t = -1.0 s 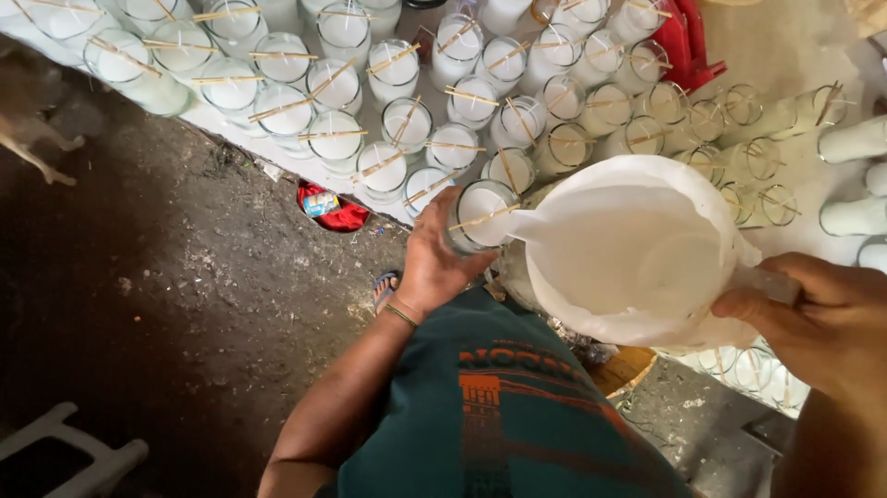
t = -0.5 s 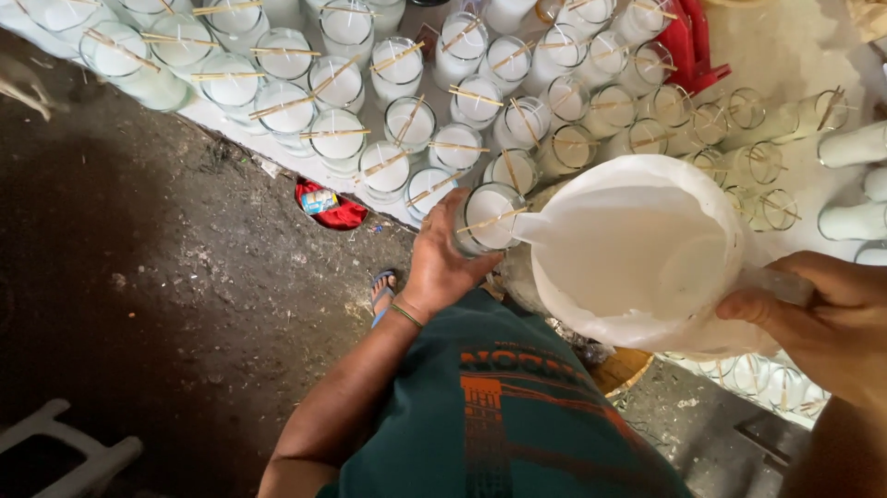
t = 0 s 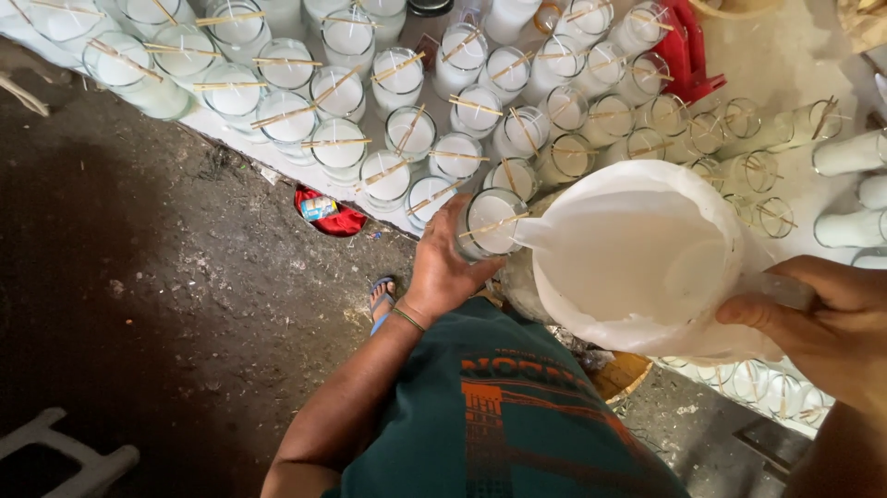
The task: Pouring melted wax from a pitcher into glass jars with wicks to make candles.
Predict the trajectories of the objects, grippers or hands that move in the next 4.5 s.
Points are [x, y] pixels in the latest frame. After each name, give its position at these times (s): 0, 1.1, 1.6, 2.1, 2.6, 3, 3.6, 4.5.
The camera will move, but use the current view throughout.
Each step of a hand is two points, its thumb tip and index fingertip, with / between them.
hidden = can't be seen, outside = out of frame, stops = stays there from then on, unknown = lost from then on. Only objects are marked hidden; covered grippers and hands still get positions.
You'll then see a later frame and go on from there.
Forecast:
white plastic pitcher: [642, 259] [666, 235] [641, 231] [630, 246] [614, 263] [645, 279] [641, 223] outside
glass candle jar with wick stick: [492, 224] [474, 209] [417, 238] [295, 236] [190, 135] [195, 118] [322, 142] outside
left hand: [501, 260]/[466, 197] [496, 246]/[446, 184] [449, 266]/[382, 217] [344, 253]/[269, 230] [238, 155]/[156, 119] [243, 157]/[164, 102] [355, 180]/[296, 113] [177, 13]/outside
right hand: [723, 304]/[756, 297] [729, 288]/[741, 318] [691, 274]/[695, 303] [684, 276]/[686, 298] [664, 213]/[667, 225] [729, 305]/[718, 317] [605, 274]/[657, 239] outside

